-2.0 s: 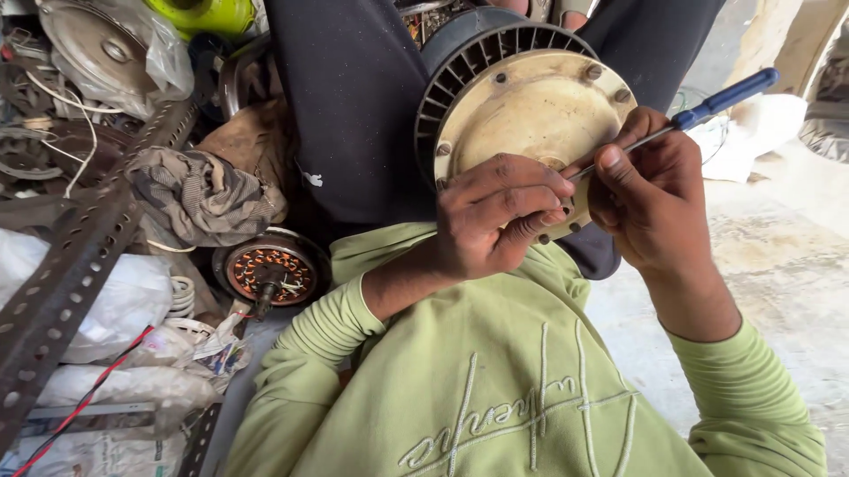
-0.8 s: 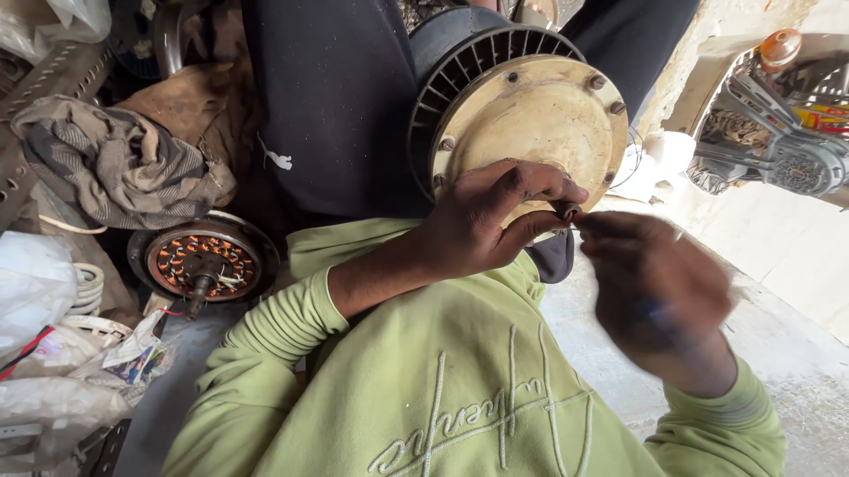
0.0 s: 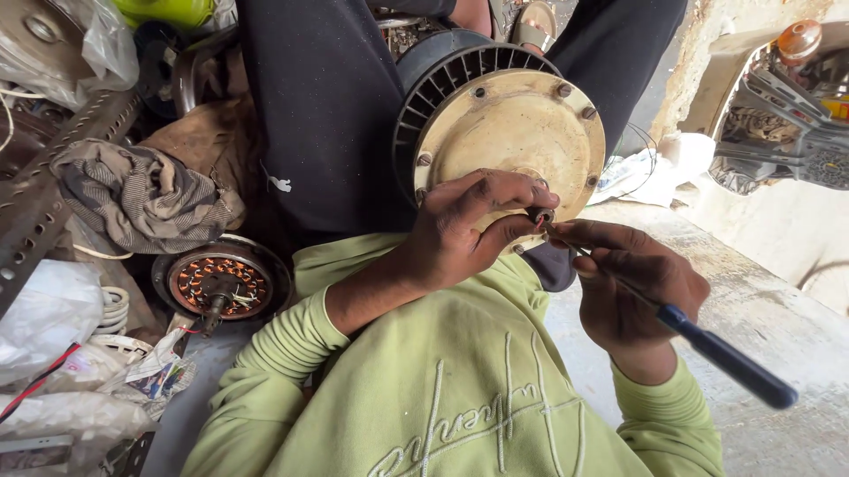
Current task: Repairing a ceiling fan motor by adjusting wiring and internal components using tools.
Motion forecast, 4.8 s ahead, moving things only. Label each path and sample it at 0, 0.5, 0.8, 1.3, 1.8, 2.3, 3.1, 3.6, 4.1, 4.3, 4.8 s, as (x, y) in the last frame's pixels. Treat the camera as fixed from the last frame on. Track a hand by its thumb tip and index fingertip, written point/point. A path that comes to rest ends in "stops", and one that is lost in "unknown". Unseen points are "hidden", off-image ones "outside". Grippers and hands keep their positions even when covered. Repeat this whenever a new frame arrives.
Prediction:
cream and black ceiling fan motor: (501, 136) (510, 132) (538, 139) (575, 103) (538, 85) (531, 89) (520, 98) (549, 72) (565, 79) (578, 78) (607, 92)
blue-handled screwdriver: (667, 315) (764, 248) hidden hidden hidden hidden hidden hidden hidden hidden hidden
left hand: (542, 227)/(541, 196) (556, 230)/(543, 211) (552, 227)/(543, 220) (569, 243)/(569, 187) (586, 212)/(594, 192) (584, 201)/(564, 210) (565, 184)/(544, 199) (603, 194)/(591, 181) (588, 203)/(588, 179) (591, 204)/(595, 182) (600, 212)/(607, 193)
right hand: (585, 254)/(614, 253) (670, 199)/(686, 201) (680, 82)/(688, 104) (625, 48)/(619, 19) (609, 152)/(594, 128) (602, 145)/(560, 139) (608, 173)/(559, 159) (630, 157)/(562, 129) (617, 160)/(577, 126) (618, 162)/(598, 128) (609, 166)/(616, 132)

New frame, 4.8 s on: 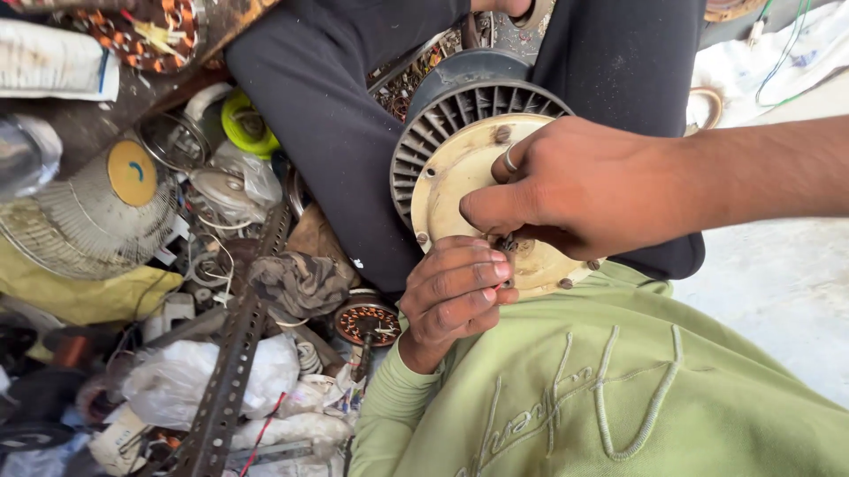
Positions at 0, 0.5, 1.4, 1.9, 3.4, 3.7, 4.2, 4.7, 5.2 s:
cream and black ceiling fan motor: (494, 172) (492, 175) (418, 231) (405, 229) (411, 244) (411, 234) (416, 228) (422, 224) (436, 218)
left hand: (522, 292)/(490, 294) (524, 296)/(495, 297) (477, 297)/(447, 291) (469, 304)/(443, 315) (496, 287)/(446, 295) (498, 293)/(447, 296) (497, 302)/(454, 324) (501, 269)/(445, 309) (512, 276)/(456, 285)
right hand: (534, 235)/(504, 218) (528, 247)/(508, 223) (504, 242)/(477, 233) (514, 260)/(472, 265) (498, 252)/(479, 256) (494, 230)/(493, 222) (505, 245)/(478, 242) (522, 239)/(502, 241) (530, 238)/(520, 219)

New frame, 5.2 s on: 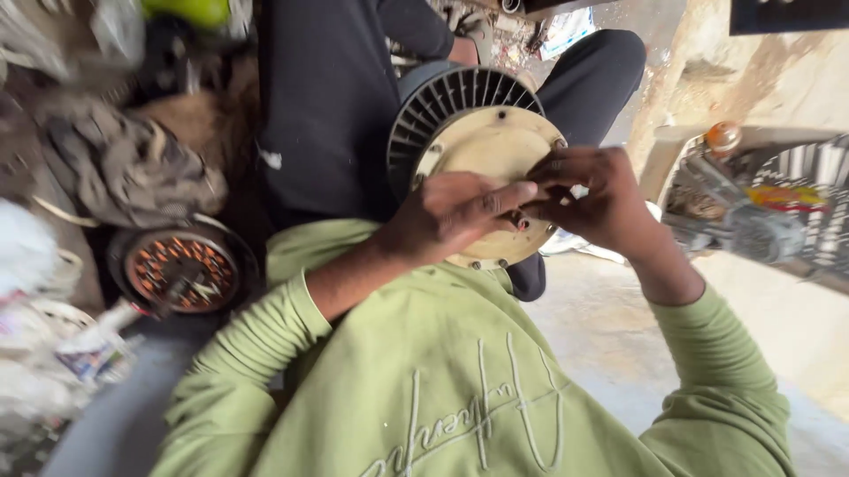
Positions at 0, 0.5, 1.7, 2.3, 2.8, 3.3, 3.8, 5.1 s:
cream and black ceiling fan motor: (478, 159) (507, 151) (522, 149) (519, 151) (524, 159) (517, 163) (511, 156) (513, 157)
left hand: (512, 229)/(532, 187) (520, 231)/(521, 217) (526, 221)/(525, 215) (527, 227)/(527, 221) (520, 226)/(518, 221) (515, 228)/(513, 223) (518, 216)/(518, 206) (522, 212)/(519, 204)
right hand: (526, 210)/(531, 189) (538, 214)/(526, 192) (512, 223)/(532, 203) (510, 225)/(531, 202) (533, 224)/(520, 200) (519, 233)/(515, 214) (510, 223)/(525, 206) (503, 215)/(525, 200)

